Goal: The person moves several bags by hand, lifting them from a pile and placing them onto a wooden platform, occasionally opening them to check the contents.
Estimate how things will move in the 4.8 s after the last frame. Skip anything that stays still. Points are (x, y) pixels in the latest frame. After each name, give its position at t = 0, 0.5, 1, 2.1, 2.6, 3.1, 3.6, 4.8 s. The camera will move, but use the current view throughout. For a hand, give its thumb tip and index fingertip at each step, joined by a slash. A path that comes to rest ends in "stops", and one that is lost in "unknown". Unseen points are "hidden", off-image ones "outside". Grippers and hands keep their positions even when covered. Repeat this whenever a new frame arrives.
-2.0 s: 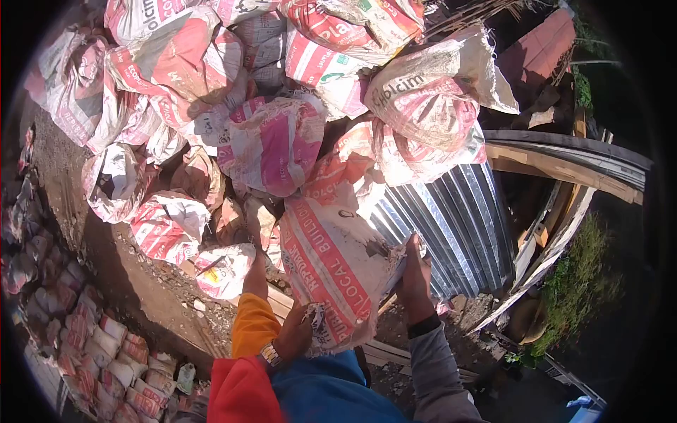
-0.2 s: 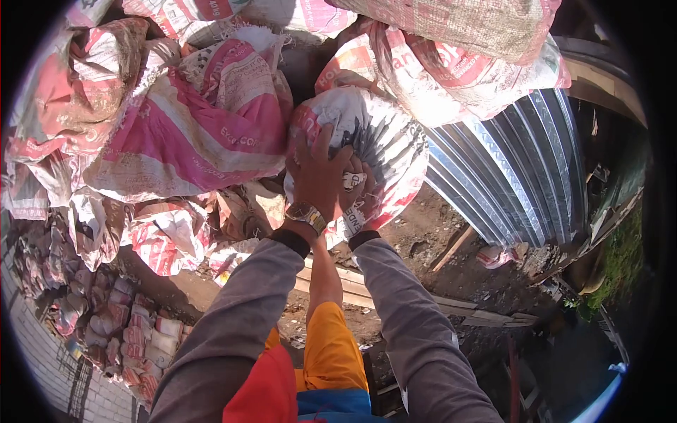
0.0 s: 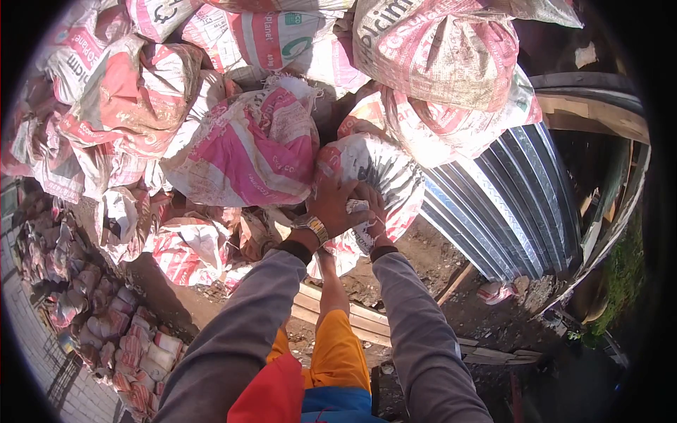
red and white Republic cement sack: (368, 190) (359, 206) stops
right hand: (353, 208)/(354, 183) (415, 290)/(438, 259) (365, 275)/(367, 249) (183, 335)/(187, 312) (216, 341)/(216, 311) unknown

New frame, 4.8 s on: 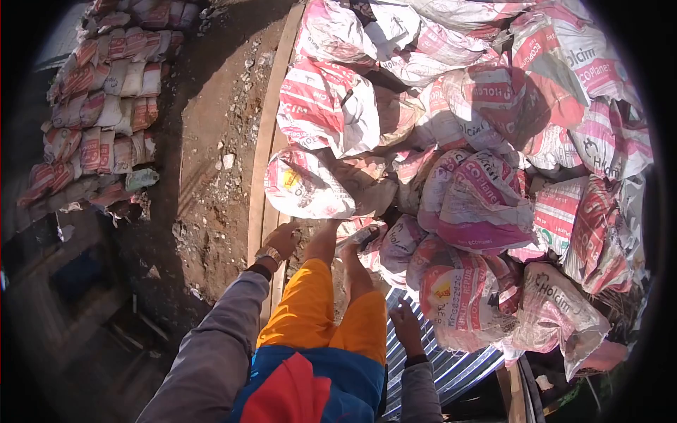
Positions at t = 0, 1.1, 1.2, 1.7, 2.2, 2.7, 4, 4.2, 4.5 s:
white Republic sack with red stripes: (305, 185) (297, 183) (294, 180) (294, 185) (296, 180) (311, 203) (522, 296) (523, 254) (516, 261)
left hand: (298, 237)/(297, 223) (251, 204)/(251, 202) (244, 196)/(243, 193) (267, 204)/(264, 194) (267, 196)/(267, 195) (266, 214)/(262, 210) (527, 280)/(529, 283) (540, 244)/(535, 249) (545, 238)/(541, 235)
right hand: (392, 309)/(401, 297) (343, 193)/(347, 195) (344, 199)/(351, 190) (326, 188)/(323, 168) (326, 190)/(327, 181) (332, 217)/(342, 209) (534, 370)/(545, 367) (531, 311)/(537, 306) (520, 324)/(517, 317)

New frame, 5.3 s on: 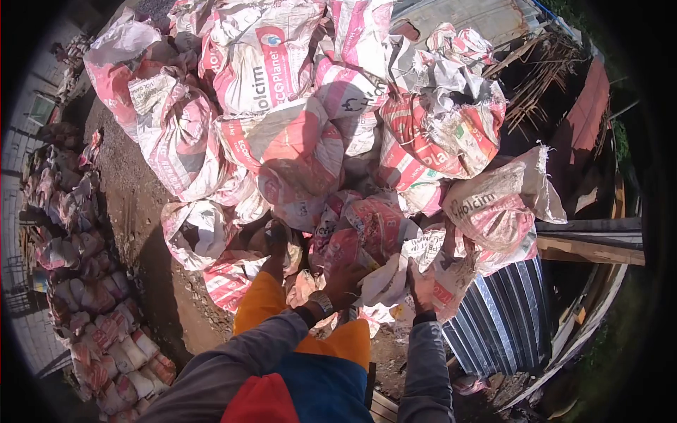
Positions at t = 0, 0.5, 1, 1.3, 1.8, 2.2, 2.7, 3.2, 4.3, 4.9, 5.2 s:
white Republic sack with red stripes: (379, 243) (384, 249) (350, 247) (314, 162) (299, 150) (294, 138) (291, 145) stops
left hand: (363, 290)/(368, 268) (344, 274)/(350, 273) (285, 196)/(299, 177) (247, 106)/(253, 91) (274, 114)/(266, 100) (258, 122)/(252, 106) (298, 248)/(280, 219) (307, 281)/(308, 265) (292, 403)/(292, 397) (312, 407)/(311, 406) (309, 419)/(309, 419)
right hand: (410, 256)/(412, 254) (436, 263)/(422, 255) (406, 259)/(438, 251) (325, 162)/(342, 144) (291, 113)/(296, 97) (281, 113)/(300, 90) (385, 323)/(407, 305) (415, 339)/(440, 331) (383, 385)/(384, 376) (387, 388)/(391, 384) (392, 390)/(394, 386)

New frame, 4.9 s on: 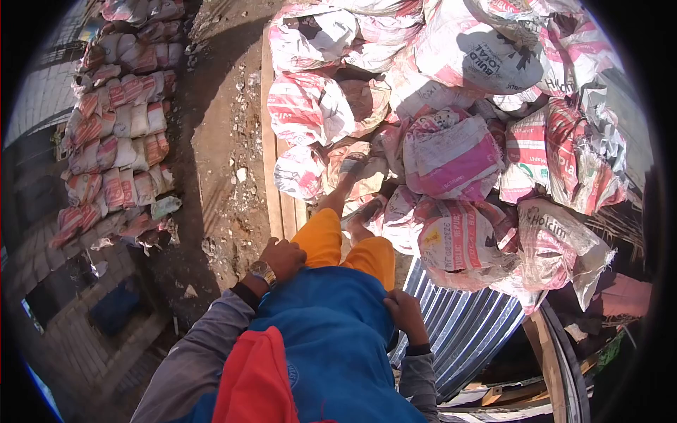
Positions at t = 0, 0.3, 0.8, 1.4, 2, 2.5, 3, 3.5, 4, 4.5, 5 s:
red and white Holcim sack: (310, 108) (310, 108) (310, 108) (309, 103) (288, 91) (298, 93) (318, 126) (332, 133) (437, 169) (507, 151) (489, 151)
left hand: (302, 261)/(300, 260) (296, 273)/(294, 273) (313, 139)/(312, 138) (271, 123)/(270, 115) (258, 111)/(259, 107) (266, 86)/(273, 87) (281, 140)/(290, 145) (286, 135)/(289, 145) (412, 144)/(415, 157) (537, 127)/(527, 131) (505, 150)/(518, 138)
right hand: (387, 298)/(391, 296) (388, 304)/(390, 301) (370, 219)/(377, 212) (341, 106)/(346, 108) (329, 95)/(337, 80) (318, 73)/(312, 79) (346, 125)/(342, 130) (359, 135)/(356, 141) (511, 252)/(498, 249) (530, 233)/(534, 236) (506, 166)/(520, 165)

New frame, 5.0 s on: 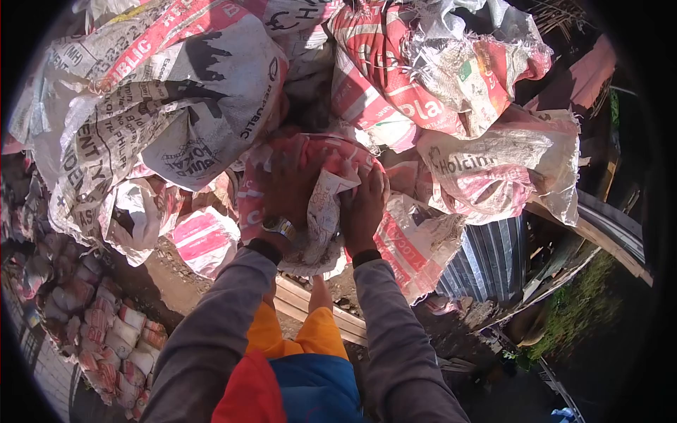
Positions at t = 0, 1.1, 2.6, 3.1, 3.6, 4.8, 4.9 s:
red and white Holcim sack: (312, 196) (329, 195) stops
dirt-stained white Holcim sack: (132, 217) (132, 217) (132, 217) (132, 217) (119, 227) (123, 243) (133, 254)
left hand: (323, 181)/(324, 147) (326, 157)/(323, 130) (156, 359)/(151, 353) (112, 239)/(95, 243) (102, 253)/(99, 251) (103, 267)/(108, 259) (109, 278)/(114, 270)
right hand: (346, 183)/(361, 162) (394, 199)/(411, 177) (266, 318)/(267, 293) (159, 258)/(173, 231) (131, 225)/(139, 210) (148, 248)/(150, 238) (160, 263)/(160, 252)

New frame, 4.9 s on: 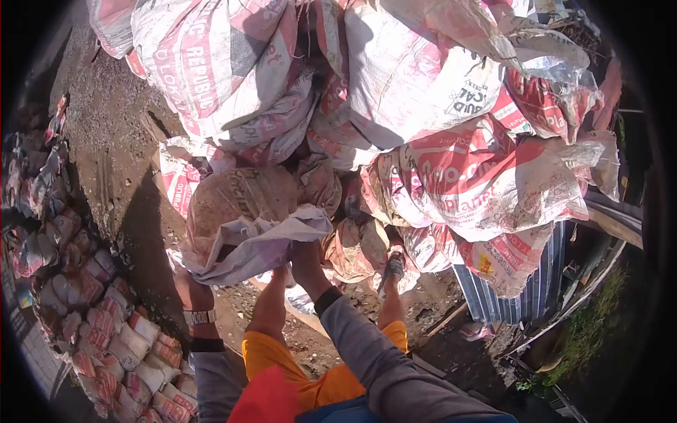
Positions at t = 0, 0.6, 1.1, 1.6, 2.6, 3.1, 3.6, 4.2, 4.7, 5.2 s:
dirt-stained white Holcim sack: (249, 220) (490, 330) (592, 322) (557, 246) (551, 239) (552, 266) stops
left hand: (182, 255)/(192, 246) (468, 343)/(459, 345) (581, 344)/(572, 355) (554, 241)/(546, 240) (542, 245)/(550, 222) (252, 421)/(243, 413) (383, 391)/(380, 386) (330, 399)/(321, 388) (328, 402)/(323, 393) (350, 393)/(344, 389)
right hand: (285, 241)/(284, 227) (492, 349)/(494, 340) (590, 324)/(593, 314) (551, 240)/(557, 228) (528, 243)/(540, 226) (504, 309)/(500, 303) (527, 288)/(522, 274) (495, 309)/(491, 300) (490, 305)/(486, 297) (498, 295)/(493, 286)

